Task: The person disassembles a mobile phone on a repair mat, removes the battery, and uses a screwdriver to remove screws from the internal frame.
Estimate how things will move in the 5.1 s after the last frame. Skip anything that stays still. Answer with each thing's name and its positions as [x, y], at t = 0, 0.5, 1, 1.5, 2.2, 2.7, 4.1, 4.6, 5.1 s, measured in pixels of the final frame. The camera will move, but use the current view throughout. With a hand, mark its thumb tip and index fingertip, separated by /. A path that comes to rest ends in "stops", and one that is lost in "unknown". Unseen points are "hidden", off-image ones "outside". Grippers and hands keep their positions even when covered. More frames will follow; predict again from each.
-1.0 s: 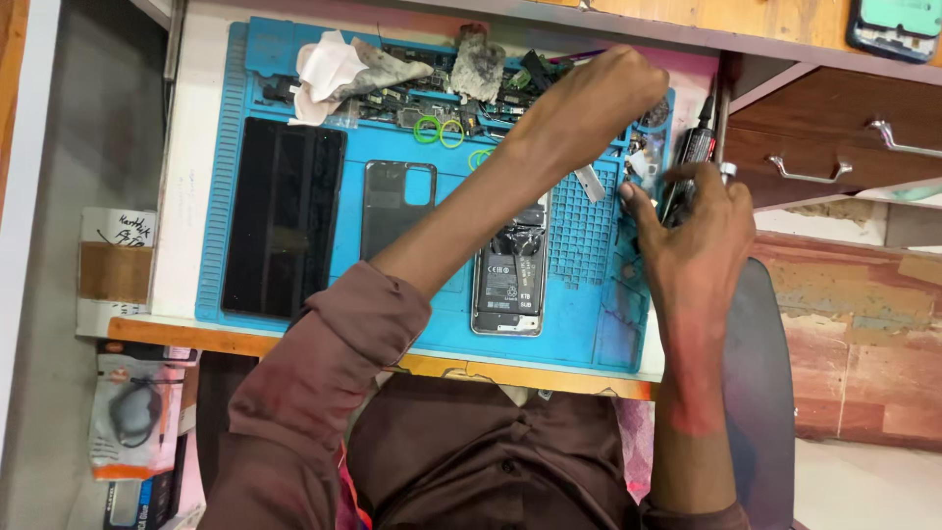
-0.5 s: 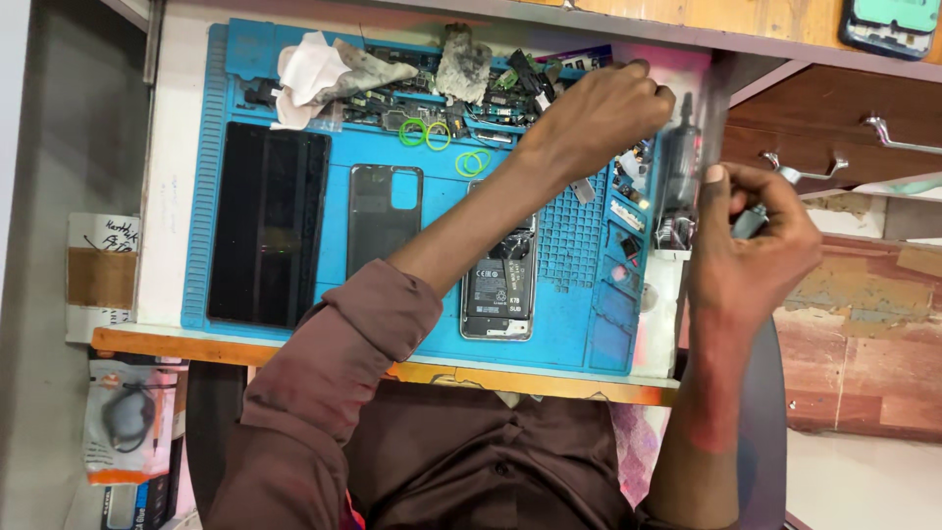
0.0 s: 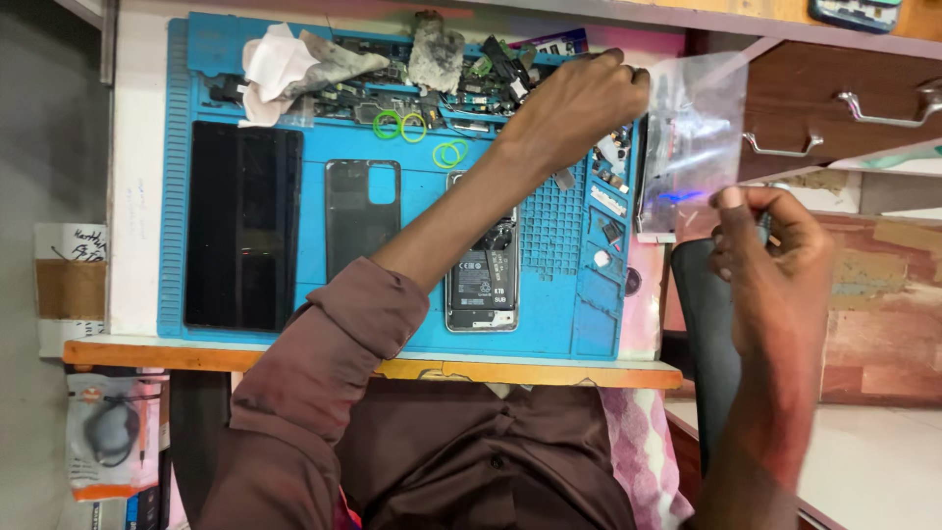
clear plastic bag: [692, 144] [684, 272] [690, 299] [650, 256] [667, 161] [664, 138] hidden hidden hidden
small silver screwdriver: [762, 230] [775, 295] [752, 347] [740, 290] [722, 202] [717, 198] [653, 196] [648, 177] [631, 173]
left hand: [613, 96]/[620, 85] [582, 158]/[608, 150] [604, 285]/[617, 281] [605, 283]/[633, 270] [624, 334]/[635, 288] [602, 355]/[599, 327] [363, 278]/[358, 268] [343, 299]/[360, 304] [416, 259]/[334, 197]
right hand: [726, 196]/[721, 204] [731, 298]/[736, 297] [719, 348]/[723, 353] [638, 311]/[633, 318] [665, 181]/[694, 188] [661, 180]/[690, 184] [605, 166]/[602, 152] [637, 161]/[624, 140] [626, 162]/[615, 185]

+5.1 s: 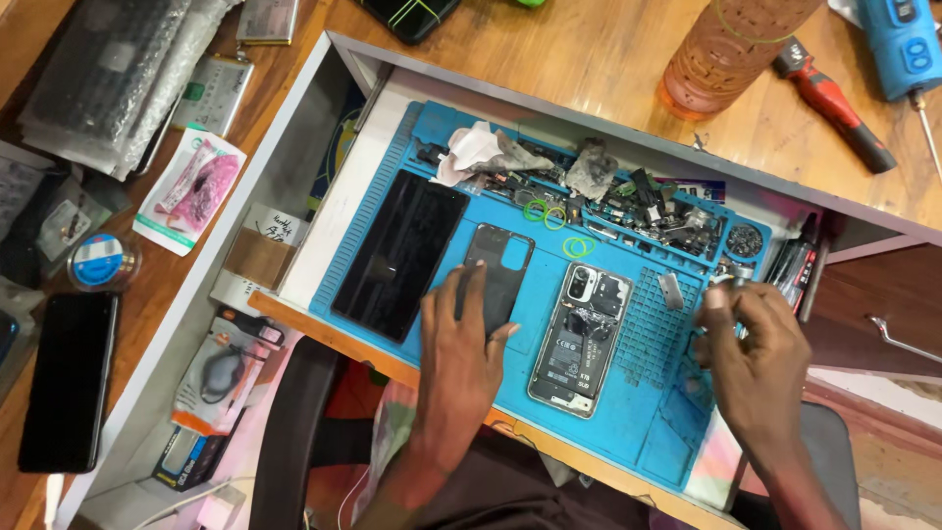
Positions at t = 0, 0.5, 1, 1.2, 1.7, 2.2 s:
small silver screwdriver: [717, 306] [671, 330] [618, 346] stops
black and red glue tube: [793, 265] [793, 265] [793, 265] [793, 265] [796, 300] [669, 337]
left hand: [518, 323]/[479, 257] [503, 305]/[498, 251] [513, 267]/[521, 236] [520, 275]/[526, 242] [518, 289]/[523, 234] [532, 321]/[582, 286]
right hand: [716, 301]/[703, 319] [644, 326]/[655, 304] [754, 308]/[811, 289] [751, 310]/[814, 295] [774, 326]/[786, 319] [714, 335]/[688, 338]

